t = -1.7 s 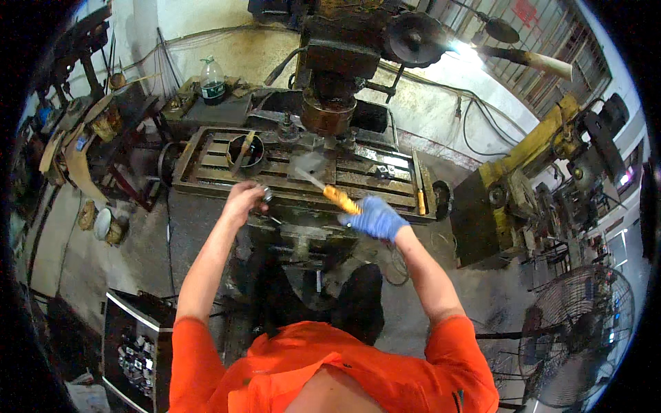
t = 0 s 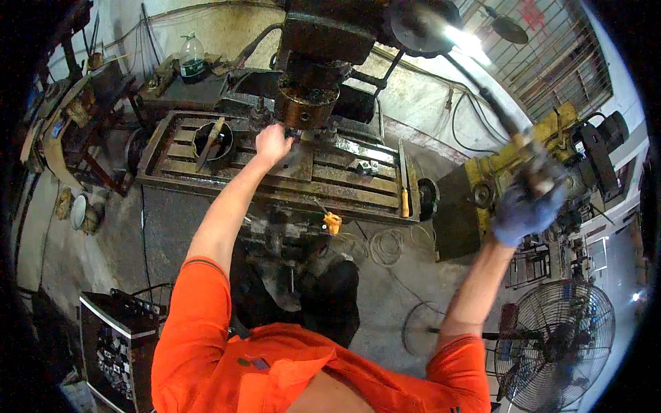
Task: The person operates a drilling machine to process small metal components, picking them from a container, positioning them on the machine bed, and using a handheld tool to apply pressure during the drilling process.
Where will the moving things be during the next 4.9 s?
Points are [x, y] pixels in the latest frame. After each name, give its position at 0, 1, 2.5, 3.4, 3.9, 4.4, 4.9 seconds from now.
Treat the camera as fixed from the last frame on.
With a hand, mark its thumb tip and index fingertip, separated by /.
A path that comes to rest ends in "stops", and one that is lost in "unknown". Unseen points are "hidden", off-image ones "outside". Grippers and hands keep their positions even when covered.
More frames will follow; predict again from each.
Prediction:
wooden-handled oil brush: [211, 141] [236, 135] [290, 149] [293, 144] [291, 140] [274, 133] [221, 132]
long drill press feed lever: [501, 116] [485, 122] [462, 131] [482, 121] [519, 107] [530, 80] [538, 56]
left hand: [291, 140]/[279, 138] [219, 142]/[220, 141] [273, 155]/[275, 151] [273, 153]/[273, 147] [272, 149]/[271, 142] [258, 145]/[259, 139] [215, 154]/[213, 143]
right hand: [559, 169]/[548, 157] [535, 189]/[516, 180] [497, 207]/[476, 210] [508, 180]/[529, 169] [553, 131]/[567, 132] [593, 97]/[605, 99] [343, 233]/[346, 229]

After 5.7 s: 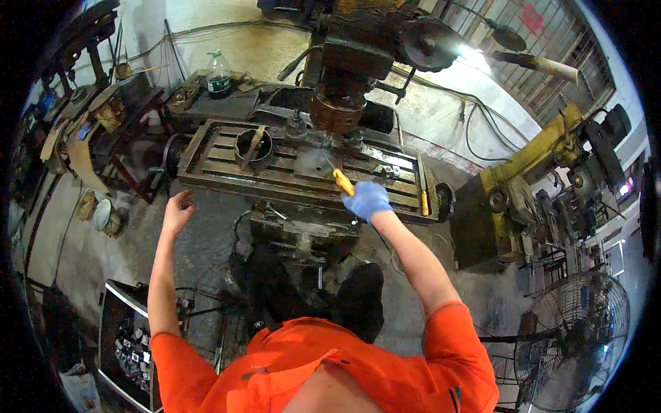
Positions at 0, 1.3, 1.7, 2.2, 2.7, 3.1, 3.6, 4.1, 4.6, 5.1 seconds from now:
yellow air blow gun: [342, 181] [293, 255] [297, 252] [278, 268] [273, 251] [379, 192] [355, 217] [360, 220] stops
small metal block: hidden hidden hidden [105, 299] [220, 207] [320, 157] [328, 152] [339, 143] [334, 143] [326, 140]
left hand: [189, 206]/[190, 191] [127, 320]/[120, 312] [141, 334]/[139, 328] [110, 298]/[108, 292] [222, 207]/[226, 202] [313, 167]/[312, 166] [319, 164]/[320, 162] [325, 153]/[324, 142] [317, 143]/[309, 133] [321, 148]/[317, 138]
right hand: [345, 198]/[359, 197] [306, 277]/[314, 270] [307, 275]/[316, 266] [291, 289]/[296, 275] [287, 268]/[303, 260] [375, 205]/[376, 208] [356, 225]/[361, 220] [364, 251]/[368, 239] [343, 321]/[356, 303] [450, 206]/[457, 191]

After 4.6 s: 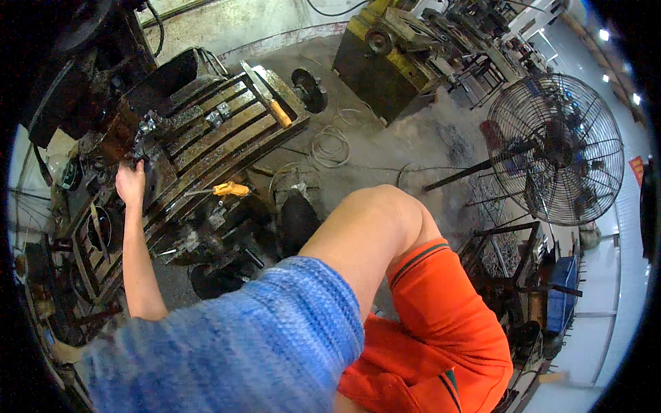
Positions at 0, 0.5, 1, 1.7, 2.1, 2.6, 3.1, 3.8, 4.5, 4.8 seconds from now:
long drill press feed lever: hidden hidden hidden [109, 24] [129, 27] [166, 21] [257, 3] outside outside outside
small metal block: [138, 158] [128, 168] [126, 170] [129, 167] [123, 174] stops
left hand: [139, 161]/[128, 161] [143, 164]/[135, 158] [140, 167]/[132, 163] [144, 163]/[137, 171] [137, 181]/[133, 175] [115, 321]/[108, 312] outside outside stops
right hand: outside/[216, 406] [252, 139]/[248, 109] unknown

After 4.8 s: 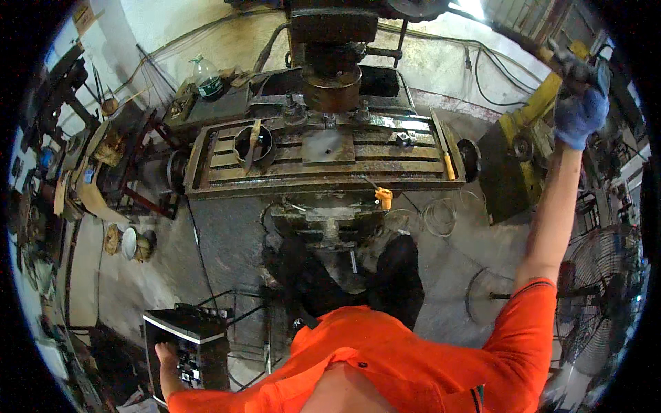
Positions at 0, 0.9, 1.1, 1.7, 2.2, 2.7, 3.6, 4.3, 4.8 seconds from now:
yellow air blow gun: [383, 195] [376, 192] [393, 182] [350, 149] [402, 184] [384, 196] stops
long drill press feed lever: [527, 43] [533, 13] [533, 13] [533, 13] [533, 13] [533, 13] [535, 31] [501, 68] [502, 70]
small metal block: hidden [132, 290] [146, 267] [236, 223] [309, 140] [322, 132] [331, 120] stops
left hand: [171, 349]/[169, 349] [125, 292]/[128, 289] [139, 269]/[142, 267] [229, 218]/[231, 219] [312, 147]/[310, 142] [320, 139]/[319, 131] [331, 127]/[319, 123] stops
right hand: [576, 73]/[574, 64] [364, 205]/[371, 203] [382, 202]/[393, 183] [357, 162]/[362, 161] [398, 202]/[402, 197] [382, 207]/[391, 201] unknown

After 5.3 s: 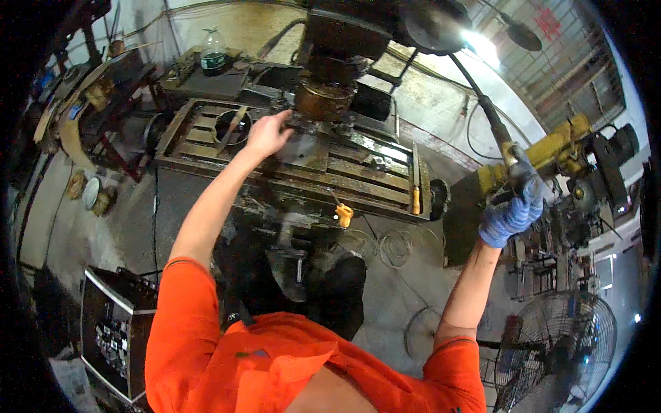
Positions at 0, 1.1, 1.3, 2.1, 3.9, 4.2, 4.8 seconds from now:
yellow air blow gun: [343, 213] [343, 213] [343, 213] [343, 213] [343, 213] [343, 213] [359, 200]
wooden-handled oil brush: [231, 127] [296, 126] [298, 128] [305, 137] [269, 120] [235, 122] [229, 128]
long drill press feed lever: [493, 119] [491, 121] [487, 127] [471, 132] hidden hidden hidden
left hand: [290, 130]/[286, 112] [290, 129]/[290, 123] [290, 132]/[291, 127] [289, 143]/[291, 139] [253, 132]/[253, 127] [225, 137]/[224, 127] [157, 166]/[157, 153]
right hand: [536, 178]/[518, 164] [531, 185]/[513, 168] [523, 187]/[506, 170] [497, 195]/[485, 177] unknown

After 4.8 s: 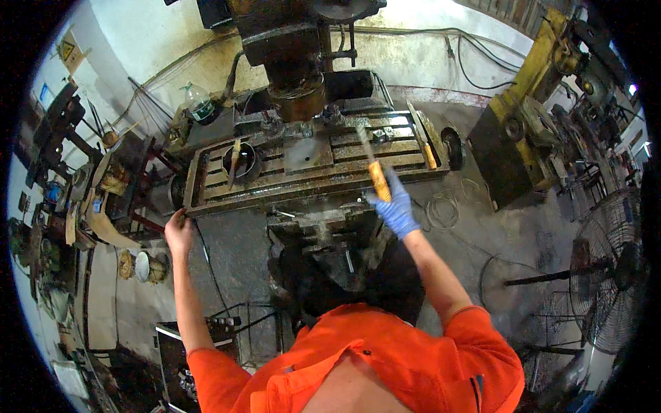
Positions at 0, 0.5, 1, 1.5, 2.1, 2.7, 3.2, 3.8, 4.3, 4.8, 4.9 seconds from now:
yellow air blow gun: [377, 176] [327, 143] [301, 246] [297, 258] [308, 255] [282, 277] [376, 167] [368, 194] stops
long drill press feed lever: hidden hidden hidden hidden hidden hidden outside outside outside [448, 46] [455, 41]
small metal block: hidden hidden hidden hidden hidden [182, 273] [300, 149] [307, 129] [304, 127] [310, 129] [310, 128]
left hand: [190, 216]/[186, 205] [205, 233]/[202, 222] [246, 224]/[252, 221] [171, 337]/[162, 330] [184, 378]/[178, 379] [173, 267]/[179, 264] [313, 158]/[297, 157] [307, 141]/[306, 134] [305, 136]/[295, 127] [310, 135]/[299, 135] [311, 134]/[300, 134]
right hand: [368, 196]/[381, 178] [338, 156]/[344, 154] [317, 256]/[330, 244] [315, 273]/[326, 263] [325, 272]/[332, 260] [301, 290]/[311, 273] [376, 194]/[383, 191] [376, 201]/[383, 194] [478, 48]/[473, 39] [526, 83]/[502, 85] [531, 80]/[504, 79]

